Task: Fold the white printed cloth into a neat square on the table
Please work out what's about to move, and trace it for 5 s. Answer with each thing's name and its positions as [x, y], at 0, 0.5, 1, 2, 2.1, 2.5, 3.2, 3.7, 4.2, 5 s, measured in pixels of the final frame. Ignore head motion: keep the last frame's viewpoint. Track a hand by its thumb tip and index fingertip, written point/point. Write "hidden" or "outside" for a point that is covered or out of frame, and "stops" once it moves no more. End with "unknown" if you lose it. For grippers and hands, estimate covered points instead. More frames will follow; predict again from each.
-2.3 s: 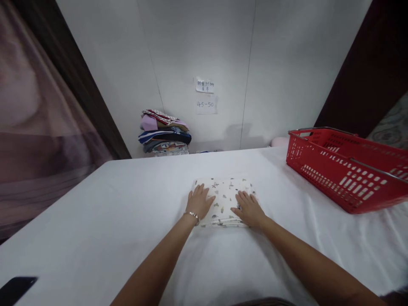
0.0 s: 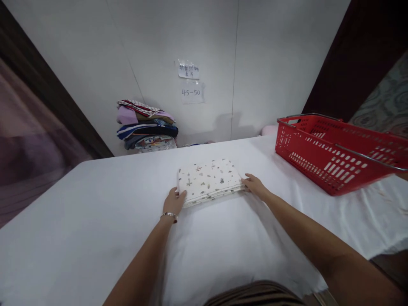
left hand: [185, 191]/[178, 188] [197, 198]/[198, 193] [204, 194]/[204, 192] [204, 193]/[204, 193] [204, 193]/[204, 193] [204, 194]/[205, 194] [206, 195]/[206, 194] [206, 195]/[207, 193] [208, 197]/[207, 194] [207, 199]/[208, 194]
right hand: [243, 179]/[244, 175] [245, 184]/[239, 181] [243, 182]/[237, 181] [241, 182]/[237, 183] [242, 181]/[238, 182] [246, 185]/[241, 185] [244, 185]/[240, 184] [247, 182]/[241, 180] [245, 183]/[243, 181] [239, 182]/[246, 187]

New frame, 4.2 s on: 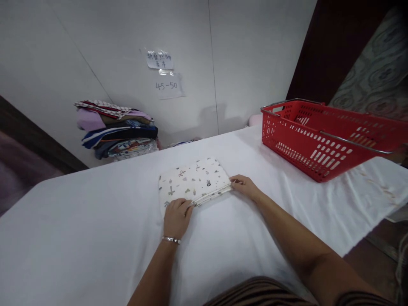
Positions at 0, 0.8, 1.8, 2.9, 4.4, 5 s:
right hand: [232, 183]/[230, 181] [226, 182]/[234, 187] [226, 186]/[232, 191] [224, 181]/[228, 180] [223, 184]/[224, 187] [227, 183]/[229, 183]

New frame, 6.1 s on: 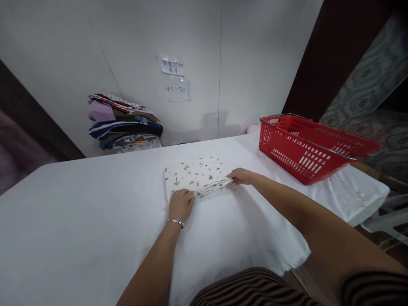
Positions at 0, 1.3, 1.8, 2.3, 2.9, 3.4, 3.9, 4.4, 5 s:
folded white printed cloth: [197, 178] [197, 177] [198, 181] [205, 187] stops
left hand: [193, 198]/[194, 194] [189, 197]/[188, 199] [173, 197]/[167, 197] [182, 209]/[174, 205] [180, 220]/[180, 217] [174, 223]/[178, 219] [200, 209]/[194, 196] [198, 209]/[192, 196] [192, 182]/[184, 176]
right hand: [226, 178]/[227, 178] [225, 181]/[229, 178] [225, 183]/[230, 183] [236, 188]/[238, 186] [230, 199]/[225, 192] [232, 202]/[225, 194] [232, 202]/[224, 195] [208, 191]/[206, 180] [211, 176]/[212, 168]

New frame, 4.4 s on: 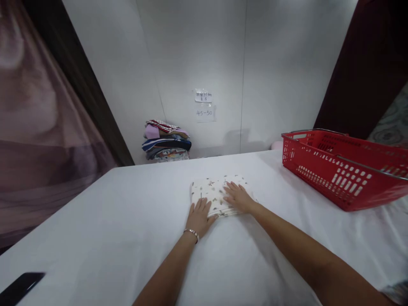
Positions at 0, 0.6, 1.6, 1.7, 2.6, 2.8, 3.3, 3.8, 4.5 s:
left hand: [216, 215]/[211, 202] [212, 190]/[206, 184] [203, 187]/[195, 183] [204, 192]/[199, 186] [217, 211]/[219, 211] [218, 214]/[220, 211] [219, 214]/[221, 213] [211, 215]/[213, 214] [194, 218]/[199, 212]
right hand: [226, 199]/[225, 189] [230, 187]/[232, 179] [246, 190]/[246, 185] [245, 192]/[244, 188] [243, 213]/[240, 215] [242, 214]/[238, 213] [242, 215]/[239, 214] stops

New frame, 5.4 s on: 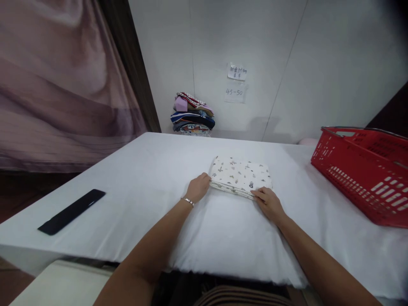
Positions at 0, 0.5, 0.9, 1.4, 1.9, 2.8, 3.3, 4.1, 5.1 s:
left hand: [209, 182]/[211, 181] [211, 183]/[213, 182] [208, 183]/[210, 183] [219, 186]/[222, 179] [221, 185]/[223, 186] [226, 187]/[226, 189] [227, 181]/[227, 174] [231, 165]/[228, 160] [226, 164]/[221, 159]
right hand: [257, 197]/[250, 192] [257, 196]/[250, 193] [256, 197]/[250, 193] [256, 196]/[250, 193] [257, 196]/[251, 195] [254, 193]/[250, 193] [233, 205]/[230, 189] [250, 178]/[253, 171] [256, 170]/[261, 164]

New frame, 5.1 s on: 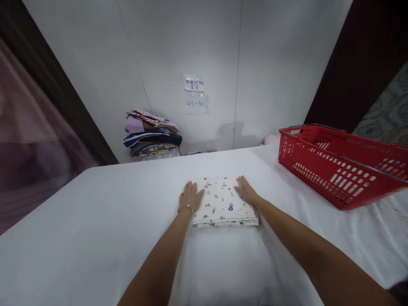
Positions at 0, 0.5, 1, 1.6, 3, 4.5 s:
folded white printed cloth: [222, 201] [219, 202] [231, 203] [237, 202] [231, 202] [233, 198]
left hand: [202, 190]/[195, 184] [194, 189]/[186, 191] [207, 206]/[196, 197] [211, 199]/[205, 190] [225, 203]/[216, 192] [239, 232]/[240, 224]
right hand: [235, 187]/[238, 178] [248, 210]/[251, 192] [257, 189]/[253, 178] [233, 203]/[232, 192] [234, 200]/[233, 189] [269, 191]/[271, 193]

